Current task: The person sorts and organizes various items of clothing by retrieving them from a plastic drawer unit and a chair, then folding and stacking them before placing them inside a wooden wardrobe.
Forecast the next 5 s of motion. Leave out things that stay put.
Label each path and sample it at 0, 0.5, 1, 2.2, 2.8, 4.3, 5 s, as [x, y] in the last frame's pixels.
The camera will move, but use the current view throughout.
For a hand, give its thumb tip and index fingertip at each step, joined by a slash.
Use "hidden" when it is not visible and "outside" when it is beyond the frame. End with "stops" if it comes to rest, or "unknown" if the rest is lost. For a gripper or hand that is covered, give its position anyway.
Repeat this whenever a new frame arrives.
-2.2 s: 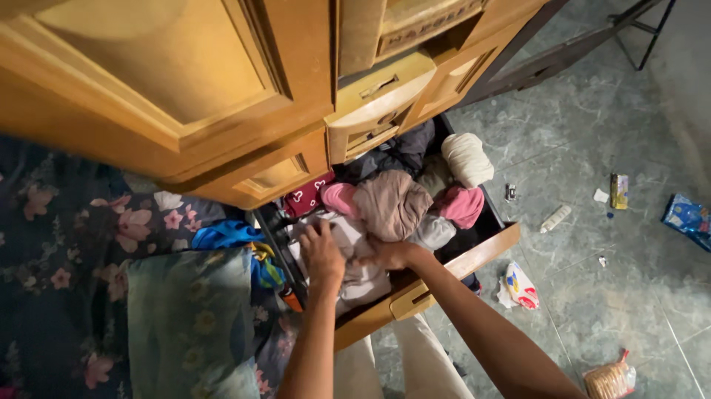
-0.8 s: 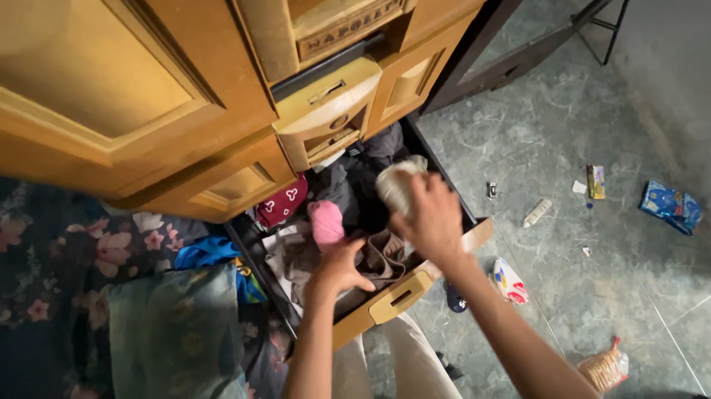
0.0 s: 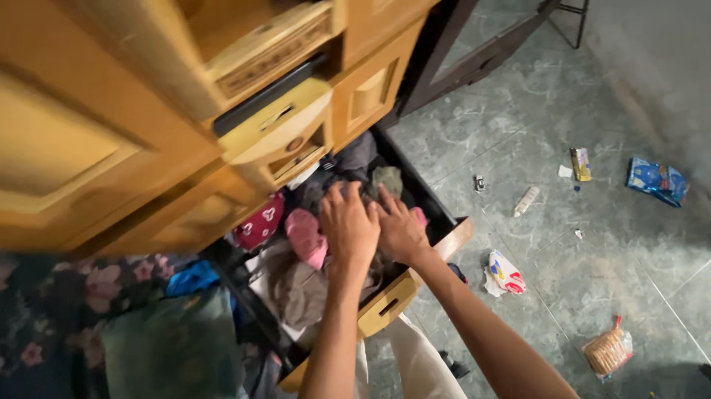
small pale pink cloth: hidden hidden [427, 170] [435, 162] [522, 105] hidden hidden
left hand: [371, 203]/[355, 182] [536, 172]/[528, 149] [458, 183]/[454, 175] [438, 163]/[430, 154] [515, 94]/[494, 99] outside outside
right hand: [369, 223]/[366, 198] [533, 160]/[529, 150] [496, 171]/[498, 161] [471, 161]/[478, 147] [546, 114]/[547, 74] outside outside

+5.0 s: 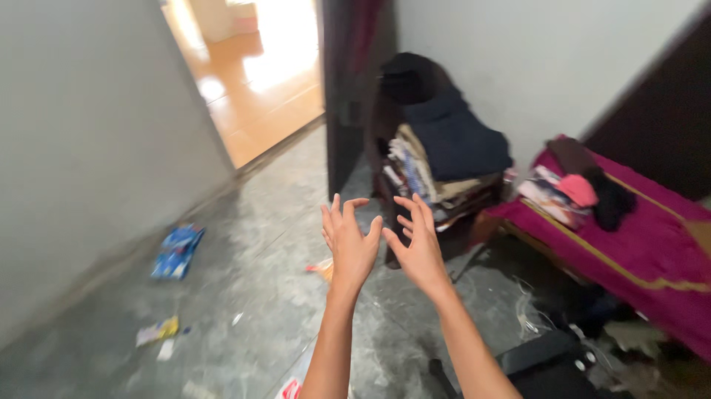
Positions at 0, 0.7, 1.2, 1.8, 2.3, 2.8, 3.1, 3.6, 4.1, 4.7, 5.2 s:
coral pink cloth: [577, 190] [577, 190] [577, 190] [590, 205] [603, 218] [628, 161] [573, 126] [429, 129] [335, 159] [207, 259] [113, 354]
black bundled cloth: [600, 185] [600, 185] [600, 185] [600, 185] [591, 184] [588, 127] [544, 108] [424, 130] [301, 267] [144, 350] outside
black bundled cloth: [614, 207] [614, 207] [614, 207] [614, 207] [615, 201] [609, 143] [548, 109] [404, 111] [301, 169] [180, 299] outside
left hand: [382, 221]/[365, 203] [497, 118]/[488, 102] [560, 145]/[549, 133] [567, 177]/[560, 167] [591, 196]/[572, 186] [573, 124]/[563, 131] [533, 99]/[515, 106] [423, 132]/[401, 134] [304, 277]/[271, 286] [152, 341]/[95, 372] outside
right hand: [384, 231]/[398, 196] [506, 125]/[535, 110] [564, 198]/[577, 179] [586, 197]/[601, 196] [598, 212]/[621, 196] [629, 149]/[625, 151] [567, 111]/[558, 113] [427, 112]/[419, 116] [315, 152]/[298, 156] [170, 266]/[144, 298] [61, 358]/[79, 350]

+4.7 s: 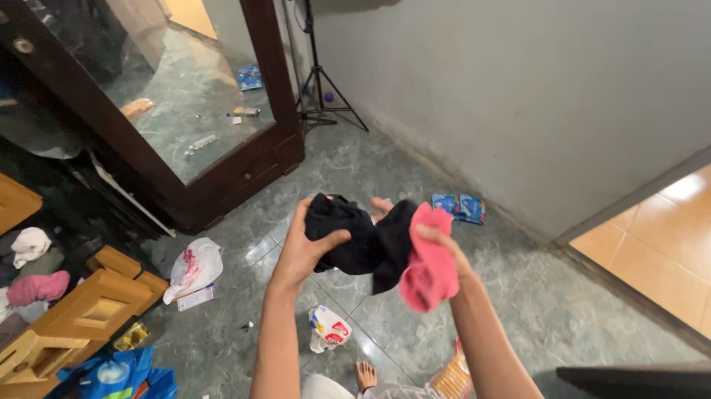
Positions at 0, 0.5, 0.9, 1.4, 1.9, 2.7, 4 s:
coral pink cloth: [429, 260] [349, 203] [212, 182] [68, 188] [19, 183] [6, 237] [8, 267]
black bundled cloth: [339, 233] [244, 174] [108, 150] outside outside outside outside
black bundled cloth: [392, 242] [319, 186] [195, 169] [56, 179] [8, 173] [5, 227] outside
left hand: [349, 234]/[331, 201] [242, 170]/[224, 166] [108, 158]/[123, 143] outside outside outside outside
right hand: [416, 230]/[389, 215] [349, 175]/[355, 182] [223, 161]/[228, 167] [84, 170]/[82, 181] [32, 167]/[34, 174] [23, 224]/[28, 218] [20, 266]/[42, 237]

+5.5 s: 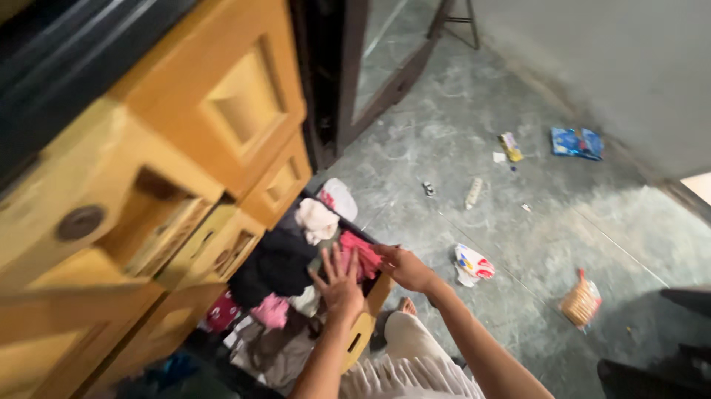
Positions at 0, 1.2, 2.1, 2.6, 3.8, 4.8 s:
left hand: [355, 283]/[353, 245] outside outside outside outside outside
right hand: [385, 268]/[372, 249] outside outside outside outside outside

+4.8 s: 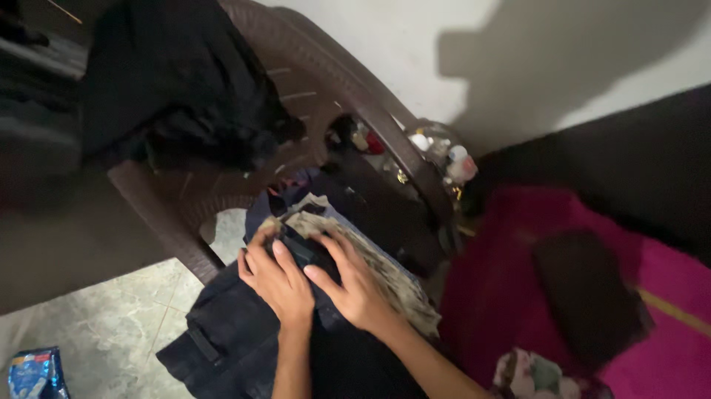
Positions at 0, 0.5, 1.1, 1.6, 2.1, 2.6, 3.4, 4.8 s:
folded floral cloth: [539, 379] [539, 379] [513, 393] [581, 305] [569, 318] outside outside outside
folded dark brown cloth: [589, 296] [589, 296] [589, 296] [552, 253] [562, 261] outside outside outside
left hand: [279, 242]/[269, 226] [326, 323]/[268, 302] outside outside outside outside outside outside
right hand: [310, 269]/[320, 233] [369, 341]/[390, 303] outside/[541, 367] [609, 308]/[629, 270] [611, 330]/[592, 310] outside outside outside

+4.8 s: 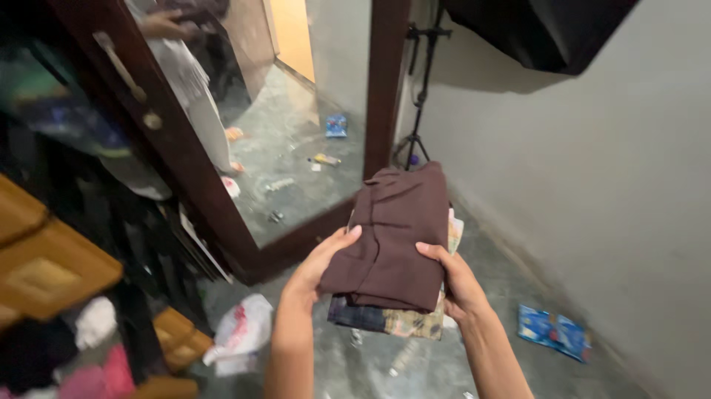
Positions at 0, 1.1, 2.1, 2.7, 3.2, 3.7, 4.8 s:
folded floral cloth: [394, 317] [265, 210] [345, 344] [318, 301] [332, 247] [360, 199] [387, 173]
folded dark brown cloth: [391, 238] [290, 165] [415, 307] [372, 255] [377, 208] [389, 164] [379, 159]
mirrored wooden wardrobe door: [272, 122] [192, 43] [288, 108] [589, 170] stops
left hand: [355, 231]/[366, 230] [144, 100]/[139, 111] [340, 250]/[333, 197] [324, 229]/[320, 214] [306, 182]/[299, 176] [339, 161]/[324, 157] [344, 174]/[333, 158]
right hand: [425, 248]/[414, 236] [289, 165]/[294, 168] [388, 320]/[402, 315] [356, 266]/[378, 262] [364, 216]/[380, 214] [383, 168]/[389, 173] [362, 177]/[382, 179]

